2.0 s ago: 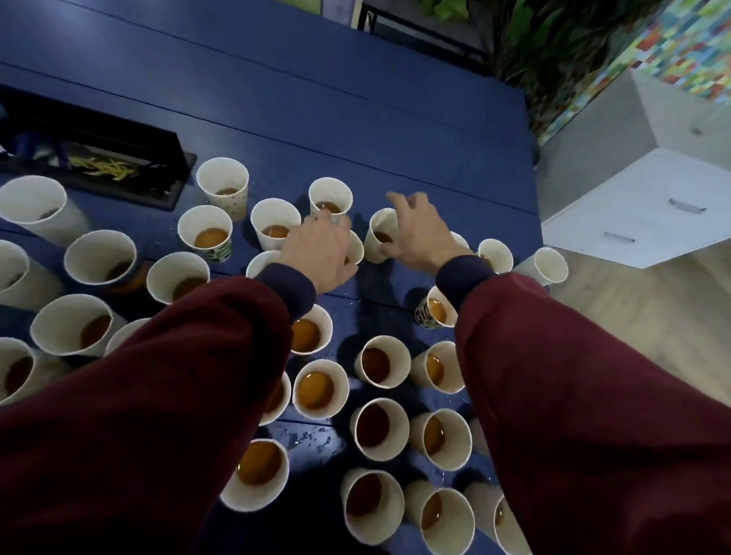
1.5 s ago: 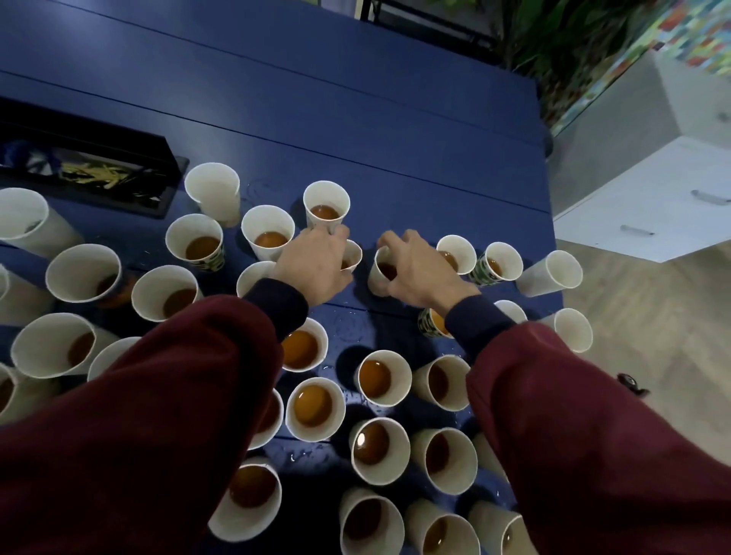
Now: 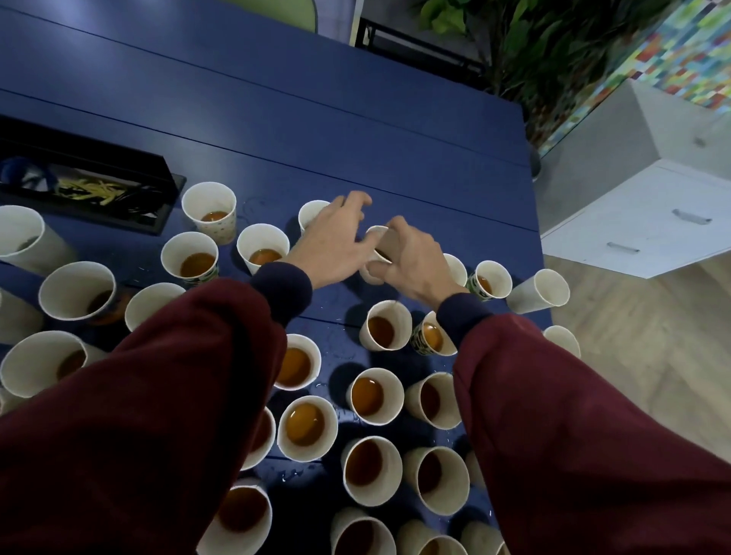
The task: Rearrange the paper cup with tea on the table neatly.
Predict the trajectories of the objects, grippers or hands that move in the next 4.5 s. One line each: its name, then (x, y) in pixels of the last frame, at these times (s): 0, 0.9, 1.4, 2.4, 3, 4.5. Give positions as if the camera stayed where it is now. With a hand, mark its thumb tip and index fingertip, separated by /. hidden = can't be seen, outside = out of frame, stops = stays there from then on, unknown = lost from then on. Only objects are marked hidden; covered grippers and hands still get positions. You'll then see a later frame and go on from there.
white paper cup with tea: (377, 252) (381, 260) (379, 269) stops
white paper cup with tea: (314, 217) (331, 224) (305, 223) (261, 226) (277, 224) (274, 305)
white paper cup with tea: (295, 362) (295, 362) (294, 357) (325, 255) stops
white paper cup with tea: (259, 304) (259, 304) (259, 304) (259, 304) (259, 304) (317, 312)
left hand: (376, 231)/(366, 204) (333, 242)/(324, 208) (306, 243)/(295, 197) (261, 242)/(248, 201) (277, 239)/(264, 194) (271, 326)/(272, 286)
right hand: (368, 264)/(388, 243) (361, 276)/(398, 241) (278, 356)/(307, 304) (313, 267)/(329, 238) (309, 257)/(322, 197) (300, 336)/(347, 285)

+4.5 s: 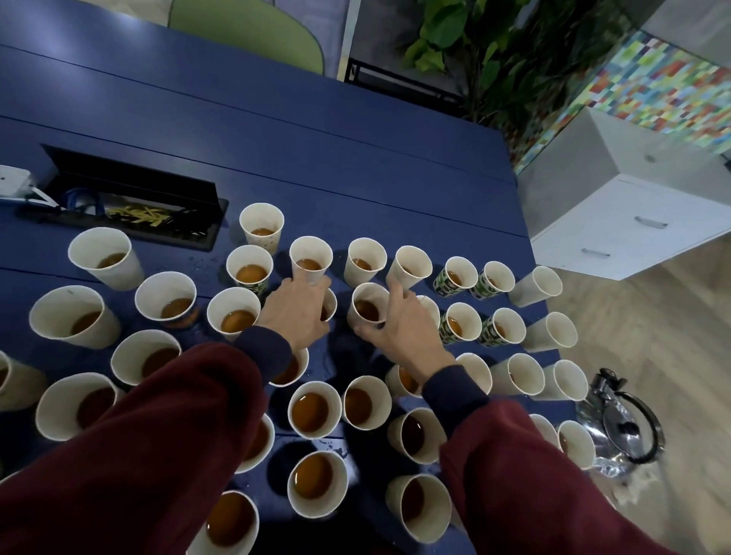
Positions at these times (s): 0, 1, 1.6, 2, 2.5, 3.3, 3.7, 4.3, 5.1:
white paper cup with tea: (326, 304) (315, 303) (308, 297) (308, 297) (314, 302) (383, 318) (406, 407) (366, 430) (361, 435)
white paper cup with tea: (367, 402) (353, 366) (361, 364) (361, 364) (355, 359) (359, 366) stops
white paper cup with tea: (318, 483) (318, 483) (318, 483) (318, 483) (318, 483) (318, 483) (318, 483) (331, 475) (338, 499)
left hand: (328, 321)/(326, 287) (320, 326)/(315, 286) (314, 319)/(305, 279) (313, 316)/(303, 278) (319, 325)/(311, 286) (396, 353)/(384, 302) (411, 417)/(396, 371) (332, 504)/(322, 451) (331, 539)/(331, 499)
right hand: (355, 327)/(389, 283) (344, 383)/(355, 341) (355, 319)/(378, 290) (341, 311)/(376, 286) (338, 369)/(371, 346) (348, 366)/(389, 295) (377, 441)/(416, 388) (344, 463)/(371, 419) (348, 465)/(375, 411)

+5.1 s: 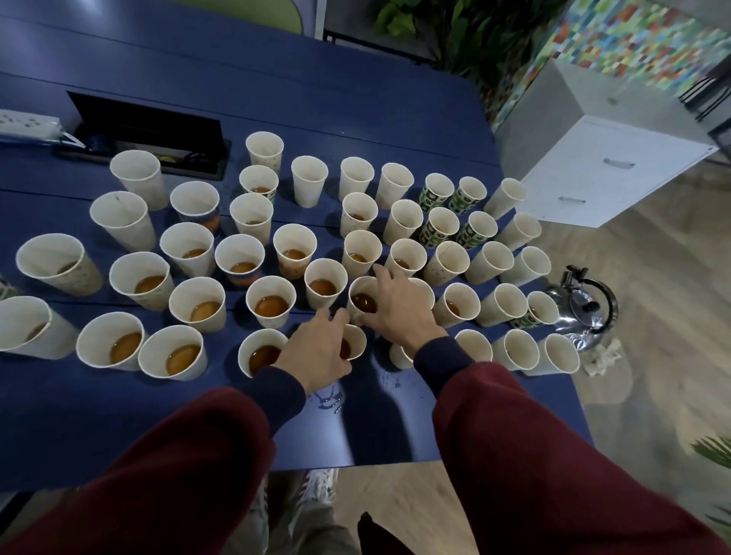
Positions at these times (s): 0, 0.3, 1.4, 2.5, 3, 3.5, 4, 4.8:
white paper cup with tea: (324, 281) (324, 281) (324, 281) (304, 222) (303, 208) (307, 204) (307, 204) (302, 199)
white paper cup with tea: (308, 180) (308, 180) (308, 180) (308, 180) (308, 180) (304, 179) (309, 168) (317, 167)
patterned paper cup with tea: (295, 249) (295, 249) (299, 246) (278, 167) (261, 151) (252, 144) stops
left hand: (348, 361)/(345, 331) (371, 364)/(366, 323) (302, 266)/(285, 241) (286, 184)/(282, 148) (265, 166)/(266, 127) (258, 158)/(254, 124) (260, 161)/(258, 124) (262, 163)/(262, 126)
right hand: (356, 309)/(374, 272) (393, 338)/(415, 313) (334, 297)/(350, 261) (296, 229)/(312, 208) (288, 208)/(317, 189) (295, 175)/(303, 158) (294, 165)/(315, 139) (296, 208)/(303, 179)

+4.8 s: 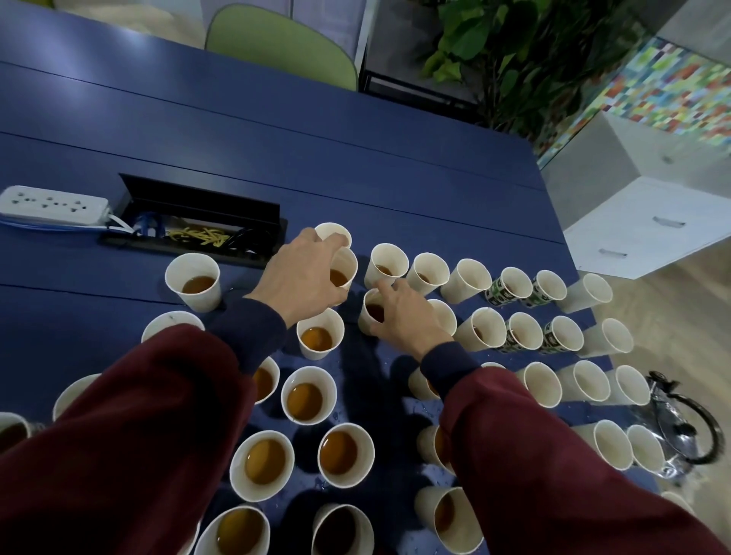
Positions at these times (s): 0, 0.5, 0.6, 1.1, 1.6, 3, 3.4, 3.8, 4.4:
patterned paper cup with tea: (342, 269) (347, 270) (348, 270) (382, 313) (392, 367) hidden (391, 370) stops
white paper cup with tea: (320, 333) (320, 333) (320, 333) (326, 329) (331, 325) (436, 397) (406, 440) (391, 438) (394, 450)
white paper cup with tea: (345, 455) (345, 455) (345, 455) (345, 455) (345, 455) (345, 455) (351, 443) (346, 437) (338, 439)
left hand: (344, 288)/(344, 242) (350, 291)/(351, 242) (351, 291)/(352, 240) (401, 330)/(377, 275) (349, 335)/(324, 300) (476, 416)/(441, 365) (353, 455)/(327, 430) (362, 478)/(343, 429) (347, 481)/(333, 418)
right hand: (368, 322)/(375, 285) (372, 315)/(391, 289) (368, 320)/(392, 291) (358, 342)/(391, 277) (376, 377)/(404, 348) (403, 427)/(443, 353) (390, 451)/(419, 415) (380, 448)/(402, 407) outside/(368, 479)

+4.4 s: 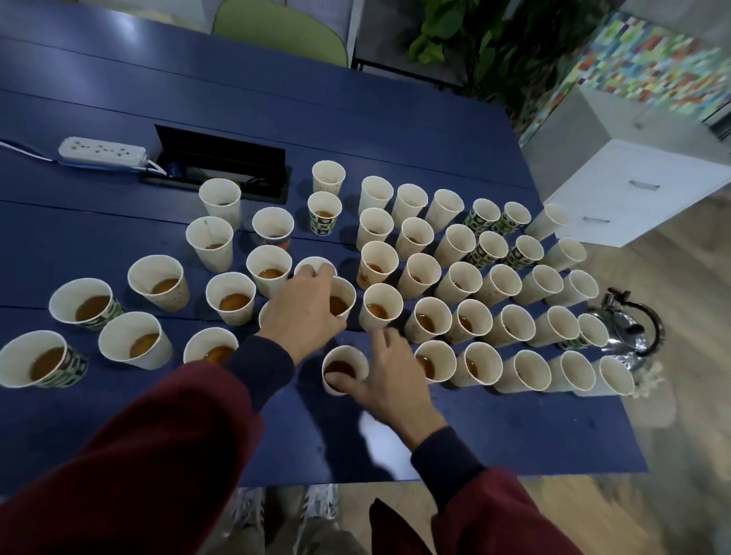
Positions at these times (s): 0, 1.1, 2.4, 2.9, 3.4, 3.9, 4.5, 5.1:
white paper cup with tea: (339, 298) (334, 362) (265, 369) stops
white paper cup with tea: (344, 371) (374, 356) (330, 368) stops
blue and orange paper cup: (314, 270) (314, 270) (311, 271) (325, 303) stops
white paper cup with tea: (283, 318) (283, 318) (295, 314) (292, 291) (302, 236) (322, 248) (322, 260) (326, 262)
left hand: (346, 314)/(334, 270) (334, 380)/(331, 344) (297, 332)/(294, 293) (293, 308)/(290, 272) (304, 253)/(298, 216) (276, 269)/(258, 244) (282, 272)/(275, 242) (282, 269)/(278, 237)
right hand: (329, 374)/(363, 325) (358, 367)/(384, 340) (296, 283)/(310, 245) (307, 312)/(328, 278) (276, 277)/(301, 212) (308, 256)/(332, 232) (307, 262)/(333, 232) (310, 217)/(320, 190)

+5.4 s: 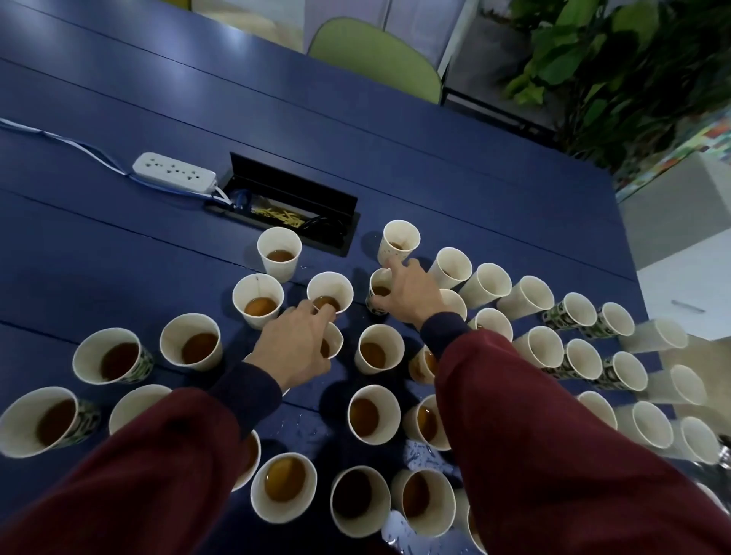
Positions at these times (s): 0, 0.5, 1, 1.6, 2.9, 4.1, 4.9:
white paper cup with tea: (329, 341) (334, 328) (355, 241) (354, 230) (262, 376) (326, 381) (313, 381)
speckled white paper cup: (399, 241) (399, 241) (393, 241) (392, 249) (385, 263) stops
left hand: (330, 356)/(334, 313) (332, 343)/(331, 308) (360, 255)/(353, 217) (358, 239)/(349, 203) (258, 416)/(244, 360) (231, 471)/(245, 410) (249, 398)/(256, 353)
right hand: (373, 299)/(387, 261) (370, 279)/(397, 256) (381, 248)/(399, 217) (386, 253)/(394, 227) (202, 450)/(264, 349) (294, 398)/(330, 370) (288, 409)/(317, 370)

